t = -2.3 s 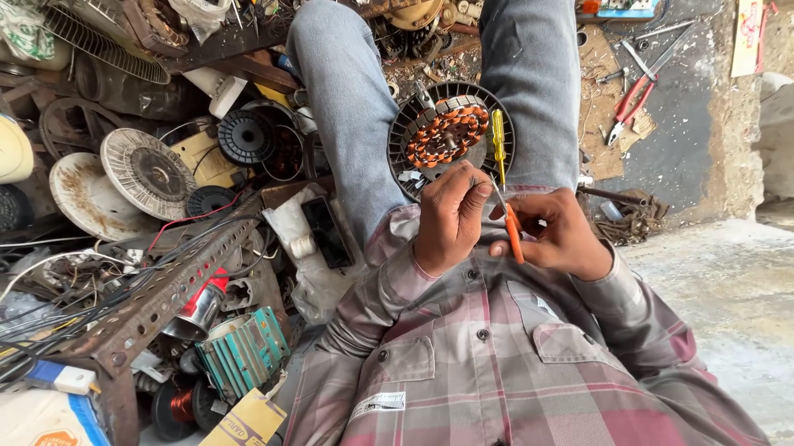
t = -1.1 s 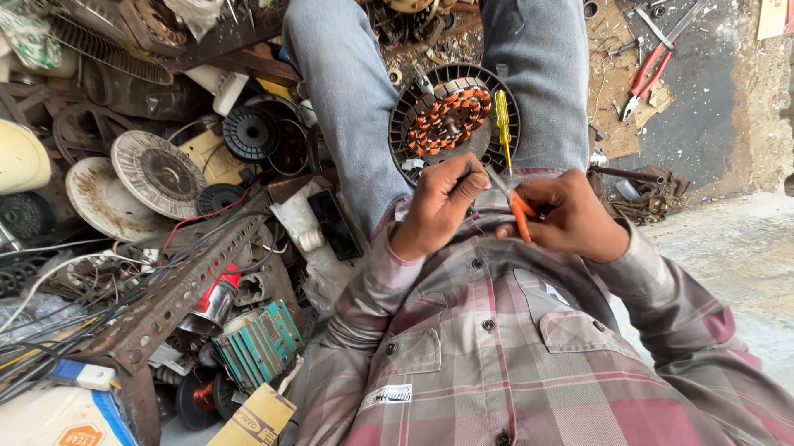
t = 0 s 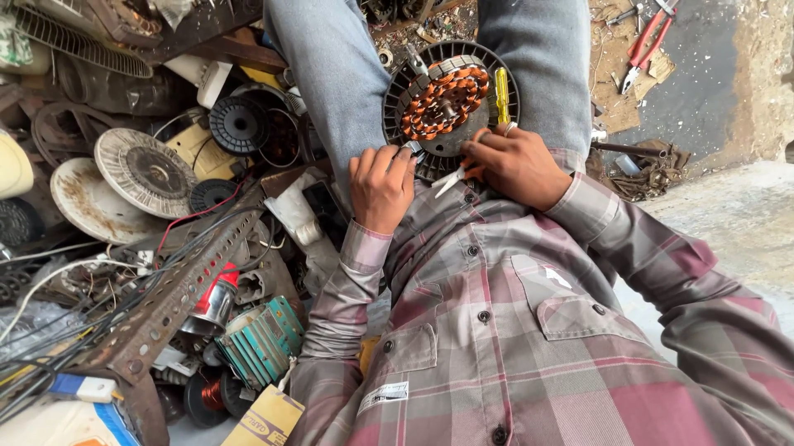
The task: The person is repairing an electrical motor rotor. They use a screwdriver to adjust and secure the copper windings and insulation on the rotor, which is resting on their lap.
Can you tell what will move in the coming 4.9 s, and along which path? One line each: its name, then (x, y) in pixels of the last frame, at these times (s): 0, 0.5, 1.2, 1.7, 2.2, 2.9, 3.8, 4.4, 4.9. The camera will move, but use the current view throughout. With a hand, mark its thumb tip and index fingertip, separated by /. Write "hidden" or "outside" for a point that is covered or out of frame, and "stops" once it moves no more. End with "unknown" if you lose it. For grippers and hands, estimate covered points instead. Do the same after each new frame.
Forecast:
orange-handled scissors: (464, 173) (484, 176) (475, 171) (488, 162) (495, 183) (499, 180) (446, 225) (451, 224) (466, 204)
small white insulation piece: hidden hidden hidden (449, 152) (458, 165) (447, 189) (408, 195) (414, 191) hidden
left hand: (412, 161)/(406, 150) (422, 168)/(418, 158) (443, 152)/(440, 138) (450, 163)/(449, 143) (453, 166)/(450, 155) (442, 191)/(437, 185) (407, 193)/(412, 191) (415, 193)/(422, 197) (390, 180)/(390, 176)
right hand: (470, 176)/(463, 150) (484, 194)/(485, 207) (465, 192)/(476, 201) (476, 181)/(498, 198) (491, 203)/(503, 217) (458, 185)/(475, 174) (430, 261)/(460, 241) (439, 259)/(475, 244) (447, 224)/(473, 210)

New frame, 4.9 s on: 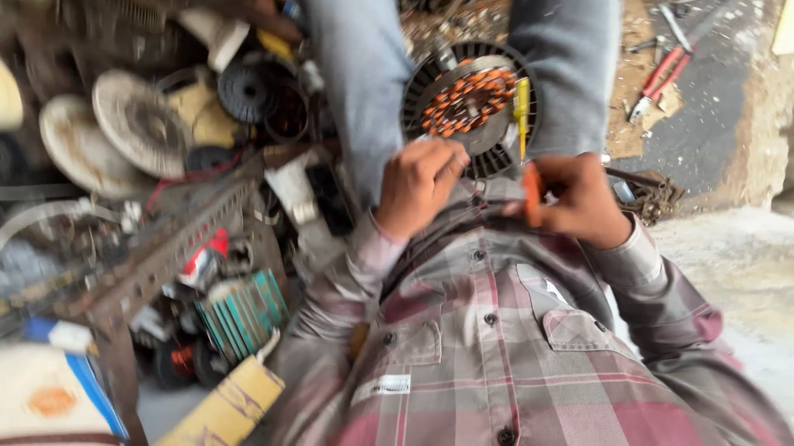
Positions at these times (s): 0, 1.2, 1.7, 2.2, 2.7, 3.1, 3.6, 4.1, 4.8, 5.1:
orange-handled scissors: (531, 192) (580, 145) (643, 129) (478, 158) (541, 142) (556, 156) (552, 170) (525, 181) (539, 184) (517, 200)
small white insulation piece: hidden hidden hidden hidden hidden hidden hidden hidden (481, 192) (471, 179)
left hand: (464, 160)/(459, 157) (521, 173)/(516, 158) (466, 180)/(476, 169) (274, 195)/(276, 192) (303, 253)/(305, 254) (310, 250)/(312, 254) (380, 205)/(369, 220) (469, 192)/(462, 199) (478, 196)/(474, 186) (468, 180)/(470, 182)
right hand: (510, 209)/(536, 199) (538, 169)/(558, 153) (574, 143)/(598, 134) (463, 160)/(480, 147) (507, 152)/(523, 135) (526, 154)/(540, 147) (510, 189)/(513, 175) (488, 185)/(500, 175) (493, 195)/(512, 180) (484, 212)/(520, 191)

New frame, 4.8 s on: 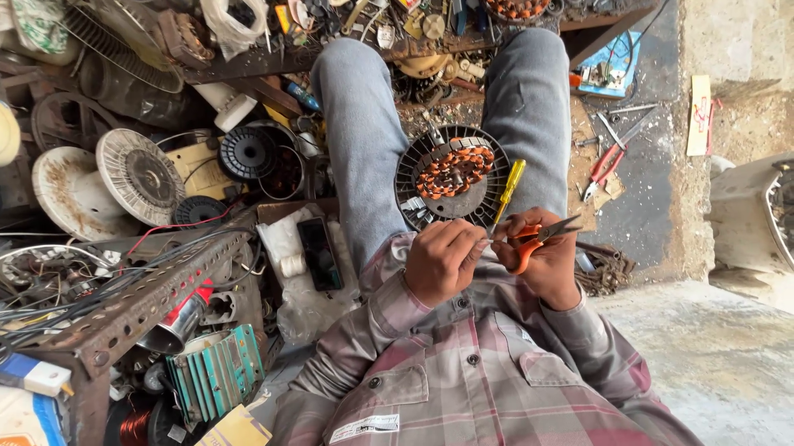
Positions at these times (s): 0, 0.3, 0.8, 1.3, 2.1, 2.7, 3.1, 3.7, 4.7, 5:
orange-handled scissors: (536, 238) (523, 252) (495, 273) (495, 270) (511, 183) (506, 206) (496, 209) (520, 209) stops
copper-wound motor rotor with shaft: (454, 168) (454, 168) (454, 168) (454, 168) (454, 168) (451, 156) (453, 168) (447, 135) (443, 144) (445, 146)
small white insulation piece: (488, 242) (481, 228) (481, 235) (479, 230) (442, 204) (438, 192) (471, 213) (471, 165) (461, 153) (461, 153)
left hand: (488, 243)/(482, 235) (479, 228)/(480, 231) (478, 230)/(477, 230) (479, 227)/(478, 233) (445, 201)/(434, 206) (432, 184)/(430, 193) (471, 211)/(465, 213) (472, 171)/(455, 168) (461, 172)/(460, 155) (463, 172)/(459, 155)
right hand: (497, 246)/(513, 233) (494, 259)/(525, 240) (482, 297)/(487, 268) (484, 295)/(512, 280) (506, 191)/(531, 185) (488, 195)/(493, 175) (482, 204)/(489, 194) (493, 154)/(489, 158) (466, 149)/(464, 147) (470, 150)/(464, 146)

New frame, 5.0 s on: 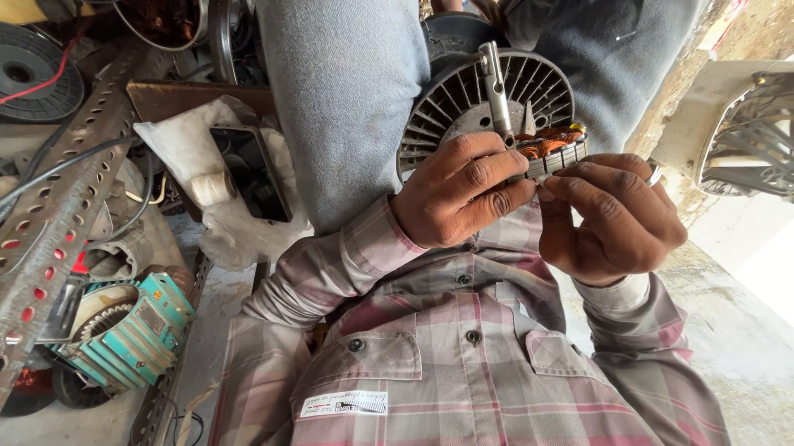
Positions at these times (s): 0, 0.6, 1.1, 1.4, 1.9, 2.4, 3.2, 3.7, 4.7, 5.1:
copper-wound motor rotor with shaft: (519, 157) (513, 170) (514, 172) (510, 171) (525, 179) (528, 154) (512, 187) (512, 187) (512, 187) (484, 233)
left hand: (529, 201)/(536, 180) (523, 184)/(530, 116) (529, 184)/(537, 141) (530, 182)/(539, 145) (536, 204)/(545, 158) (558, 184)/(511, 186) (428, 188)/(412, 179) (440, 248)/(426, 243) (509, 285)/(498, 244) (511, 290)/(482, 264)
right hand: (558, 177)/(556, 177) (555, 172)/(551, 174) (553, 184)/(546, 186) (545, 187)/(541, 187) (544, 190)/(562, 184) (577, 180)/(600, 169) (498, 230)/(501, 220) (460, 240)/(460, 237) (573, 222)/(591, 224) (516, 293)/(521, 295)

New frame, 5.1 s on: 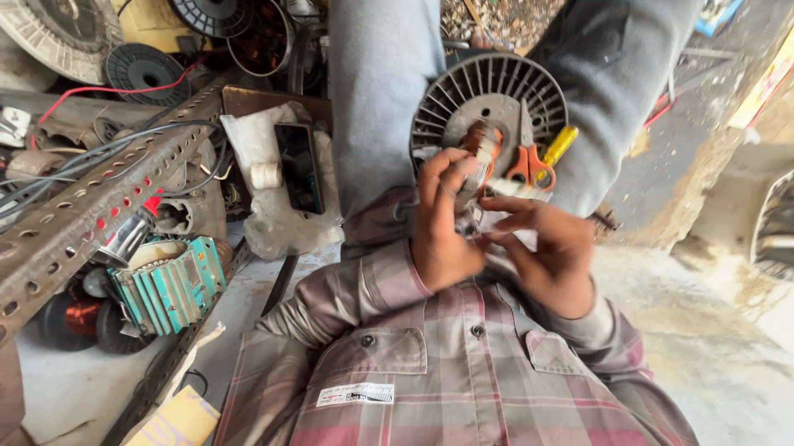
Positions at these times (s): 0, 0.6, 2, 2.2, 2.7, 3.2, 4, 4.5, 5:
copper-wound motor rotor with shaft: (476, 164) (501, 162) (507, 159) (513, 160) (515, 165) (520, 157) (522, 151) (514, 149) (514, 150)
small white insulation piece: hidden (540, 180) (524, 177) (554, 180) (557, 178) (544, 177) (534, 170) (529, 166) hidden
left hand: (500, 222)/(465, 163) (499, 181)/(504, 150) (511, 177)/(508, 157) (522, 178)/(526, 148) (542, 183)/(543, 149) (533, 183)/(547, 139) (522, 179)/(550, 128) (519, 169)/(526, 139) (516, 171)/(522, 141)
right hand: (507, 231)/(510, 228) (553, 178)/(558, 179) (535, 177)/(540, 179) (559, 179)/(565, 182) (564, 181)/(567, 173) (555, 176)/(558, 178) (547, 175)/(547, 170) (535, 174)/(543, 166) (531, 170)/(535, 164)

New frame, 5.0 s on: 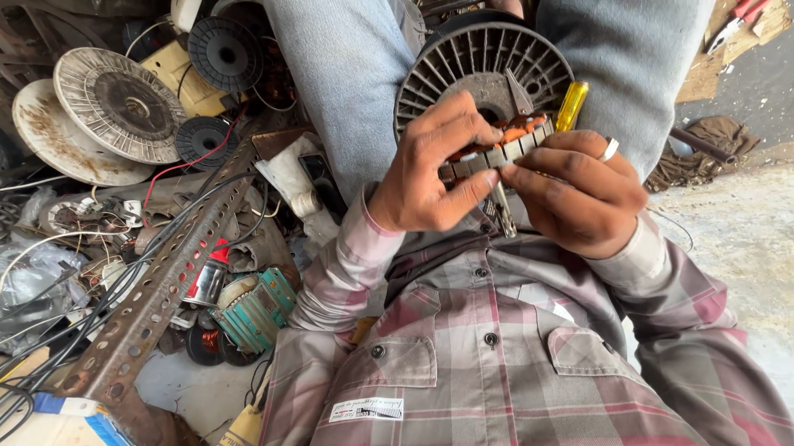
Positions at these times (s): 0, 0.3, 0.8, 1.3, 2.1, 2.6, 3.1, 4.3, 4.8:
copper-wound motor rotor with shaft: (496, 146) (504, 146) (500, 136) (493, 143) (458, 168) (471, 170) (480, 168) (492, 159) (488, 159)
left hand: (491, 177)/(491, 141) (499, 185)/(492, 147) (524, 169)/(516, 135) (518, 170)/(512, 146) (413, 164)/(403, 158) (441, 157)/(435, 156) (491, 214)/(488, 208) (482, 185)/(483, 149) (490, 185)/(487, 151)
right hand: (517, 167)/(512, 164) (528, 165)/(523, 160) (550, 185)/(583, 173) (534, 187)/(585, 181) (478, 199)/(502, 128) (505, 197)/(518, 136) (494, 225)/(518, 202) (539, 176)/(529, 179) (527, 187)/(515, 180)

